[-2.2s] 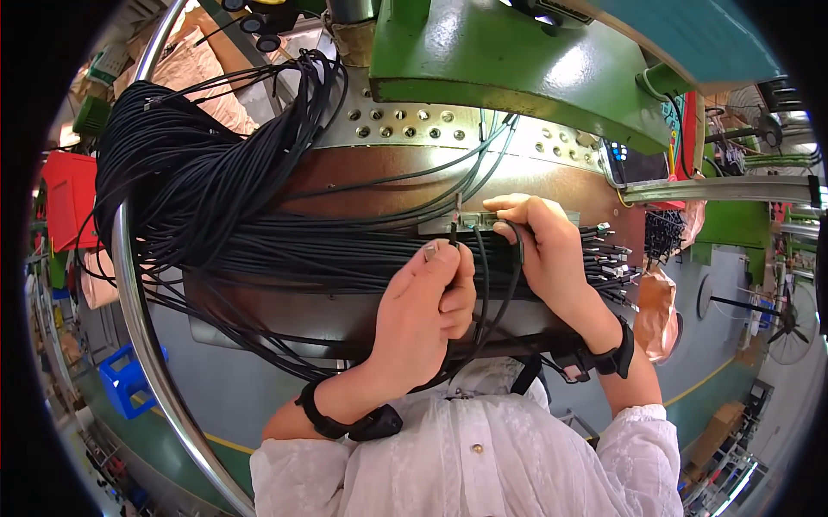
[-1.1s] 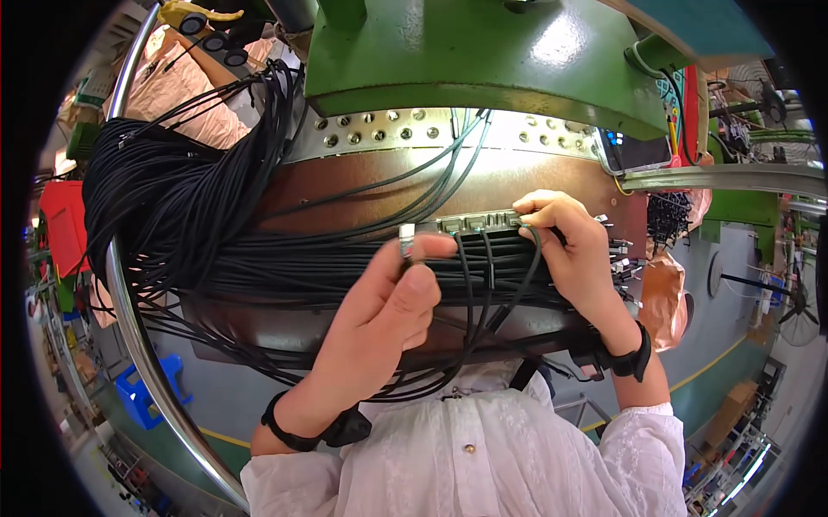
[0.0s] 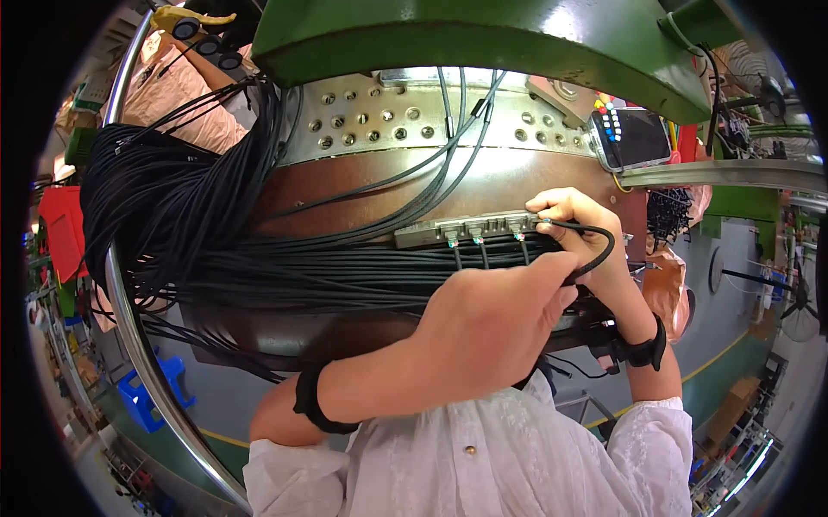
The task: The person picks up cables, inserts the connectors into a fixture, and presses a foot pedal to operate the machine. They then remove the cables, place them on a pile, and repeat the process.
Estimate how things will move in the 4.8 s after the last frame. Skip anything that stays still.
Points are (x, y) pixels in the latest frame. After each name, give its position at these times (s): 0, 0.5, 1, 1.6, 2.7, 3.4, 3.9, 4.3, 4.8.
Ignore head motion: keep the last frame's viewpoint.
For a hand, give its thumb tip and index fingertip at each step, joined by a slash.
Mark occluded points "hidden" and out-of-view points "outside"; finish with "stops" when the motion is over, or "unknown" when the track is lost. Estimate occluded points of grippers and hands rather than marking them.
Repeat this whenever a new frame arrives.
metal connector fixture bar: (481, 227) (489, 226) (488, 229) (488, 229) hidden (479, 42) hidden hidden hidden
metal connector fixture bar: hidden (467, 38) (467, 38) (449, 78) (486, 148) stops
bunch of four black cables: (517, 261) (498, 298) (493, 303) (493, 303) (457, 154) (456, 151) (455, 152) (447, 158) (447, 158)
bunch of four black cables: (450, 153) (450, 153) (450, 153) (426, 203) hidden hidden hidden hidden hidden
black plastic molding runner: hidden hidden hidden (449, 85) (508, 155) stops
left hand: (546, 304)/(566, 272) (437, 227)/(434, 222) (440, 50)/(454, 67) (412, 206)/(412, 273) (483, 35)/(516, 62) (439, 60)/(427, 57) (433, 60)/(416, 39) (425, 78)/(450, 55) (354, 375)/(350, 356)
right hand: (543, 225)/(547, 218) (550, 234)/(551, 230) (563, 108)/(546, 78) (505, 94)/(504, 85) (563, 54)/(560, 66) (517, 66)/(516, 44) (507, 49)/(504, 24) (507, 51)/(511, 28) (680, 293)/(687, 279)

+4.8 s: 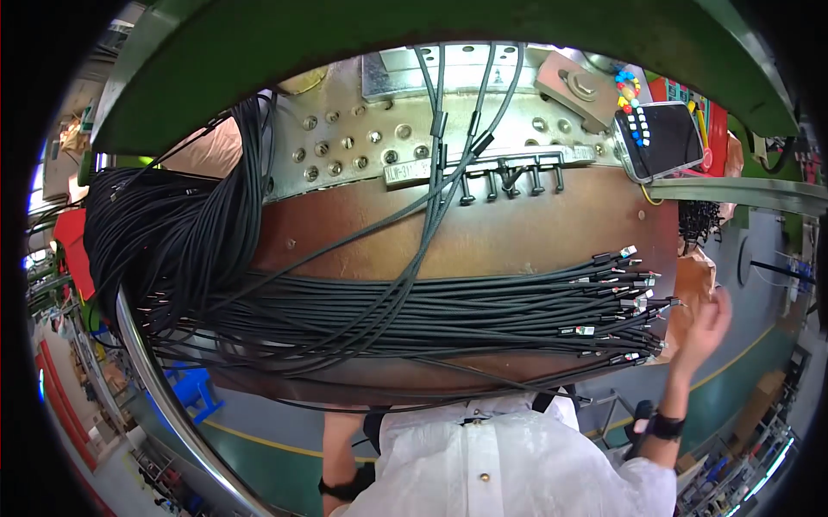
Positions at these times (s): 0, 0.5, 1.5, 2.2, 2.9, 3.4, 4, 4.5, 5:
metal connector fixture bar: (489, 163) (489, 163) (489, 163) (489, 163) (489, 163) (488, 176) (496, 241) (487, 253) (491, 241)
bunch of four black cables: hidden hidden hidden hidden (564, 339) (481, 326) (449, 334) (456, 343) (492, 338)
large bundle of black cables with bare connectors: (446, 314) (446, 314) (432, 262) (467, 252) (415, 270) stops
black plastic molding runner: (511, 176) (511, 176) (511, 176) (791, 246) hidden hidden hidden hidden hidden
left hand: (371, 394)/(366, 375) (361, 366)/(353, 350) (480, 364)/(476, 319) (490, 311)/(469, 292) (559, 358)/(562, 354) (467, 341)/(501, 340) (448, 346)/(481, 352) (447, 351)/(486, 364) (462, 345)/(497, 364)
right hand: (706, 306)/(715, 289) (602, 332)/(604, 316) (567, 275)/(566, 212) (774, 285)/(784, 270) (609, 294)/(563, 289) (523, 183)/(524, 148) (506, 243)/(502, 235) (492, 257)/(482, 251) (521, 246)/(511, 237)

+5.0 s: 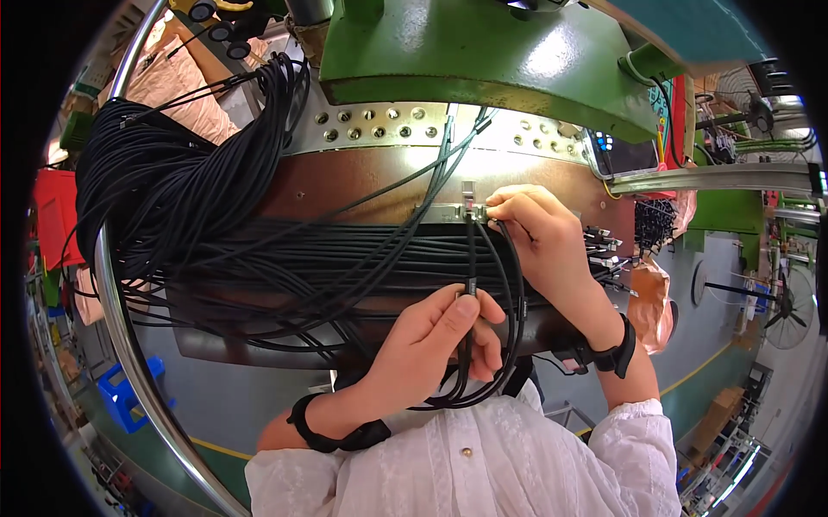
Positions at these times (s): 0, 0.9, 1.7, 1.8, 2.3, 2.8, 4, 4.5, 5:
metal connector fixture bar: hidden hidden hidden hidden hidden (466, 47) (466, 47) (466, 47) (477, 73)
metal connector fixture bar: (484, 213) (490, 213) (518, 210) (502, 209) (515, 211) (512, 210) (485, 210) (493, 212) (493, 212)
bunch of four black cables: (485, 295) (513, 299) (518, 294) (517, 281) (524, 299) (510, 299) stops
left hand: (465, 291)/(493, 317) (475, 269)/(499, 291) (481, 293)/(458, 288) (525, 322)/(505, 304) (489, 234)/(493, 212) (473, 225)/(477, 216) (454, 237)/(468, 218) (356, 94)/(367, 108) (486, 101)/(511, 135)
right hand: (508, 221)/(502, 209) (531, 221)/(536, 213) (582, 217)/(580, 208) (561, 225)/(562, 216) (549, 224)/(553, 219) (548, 224)/(552, 220) (489, 234)/(494, 215) (570, 125)/(565, 87) (523, 86)/(527, 59)

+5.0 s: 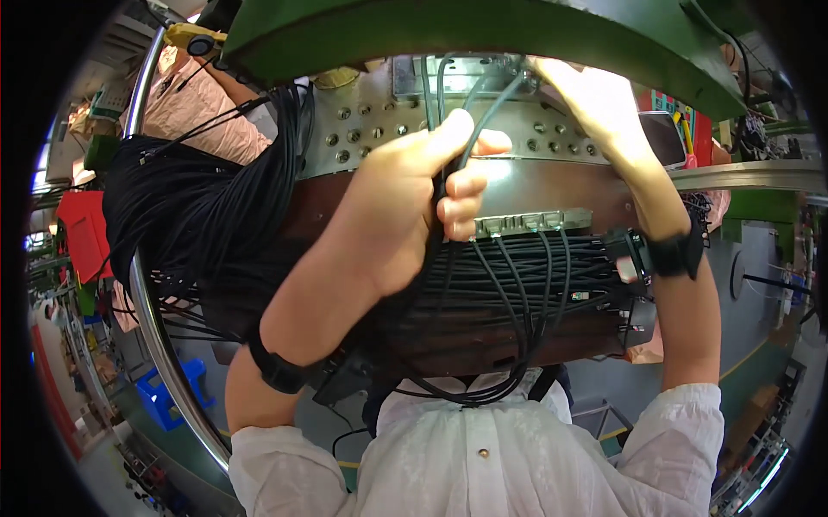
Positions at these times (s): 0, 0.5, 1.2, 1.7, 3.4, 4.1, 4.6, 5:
metal connector fixture bar: (489, 71) (477, 133) (498, 145) stops
metal connector fixture bar: (515, 224) (515, 224) (500, 101) (490, 55) hidden (464, 54) hidden hidden
bunch of four black cables: (446, 174) (199, 166) hidden hidden hidden hidden hidden hidden
bunch of four black cables: (530, 304) (530, 304) (466, 129) (491, 162) (479, 152) stops
black plastic molding runner: (492, 76) (483, 145) (504, 154) stops
left hand: (491, 107)/(523, 144) (104, 150)/(132, 147) (479, 36)/(503, 59) (430, 56)/(436, 39) (427, 72)/(414, 41) (352, 365)/(347, 350) (359, 355)/(350, 337) (558, 427)/(582, 341)
right hand: (541, 80)/(543, 50) (522, 153)/(515, 119) (555, 74)/(557, 54) (527, 73)/(519, 50) (532, 71)/(544, 55) (595, 339)/(603, 323) (599, 330)/(603, 318) (568, 232)/(552, 196)

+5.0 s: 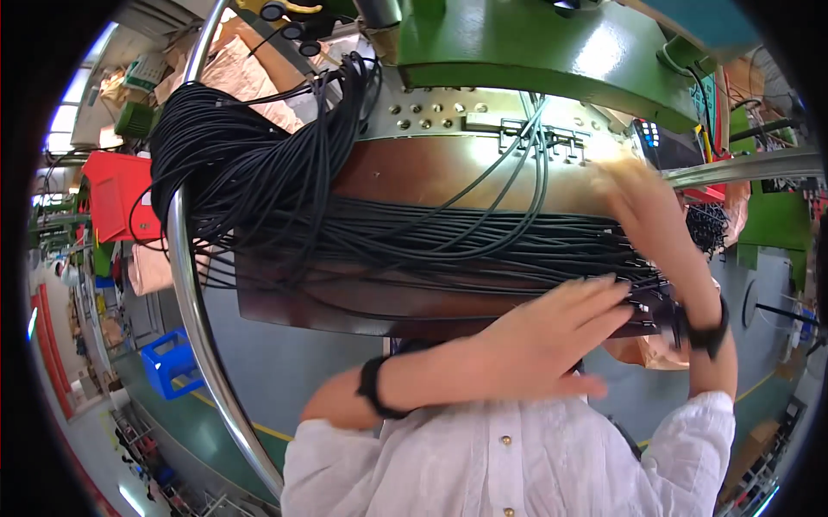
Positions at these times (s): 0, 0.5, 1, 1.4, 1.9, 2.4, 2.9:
metal connector fixture bar: (528, 129) (528, 129) (528, 129) (528, 129) (528, 129) (561, 150) (545, 211)
bunch of four black cables: hidden hidden (579, 314) (658, 265) (551, 277) (517, 259) (443, 274)
large bundle of black cables with bare connectors: (472, 242) (483, 228) (488, 226) (483, 239) stops
black plastic molding runner: (543, 141) (663, 155) hidden hidden hidden hidden hidden
left hand: (589, 389)/(615, 305) (432, 240)/(442, 194) (479, 219)/(473, 212) (658, 282)/(643, 293) (546, 297)/(559, 300) (516, 262)/(541, 279) (462, 283)/(484, 283)
right hand: (606, 211)/(595, 180) (654, 209)/(652, 181) (597, 347)/(599, 326) (680, 290)/(671, 267) (594, 213)/(563, 219) (569, 156)/(578, 137) (564, 219)/(557, 205)

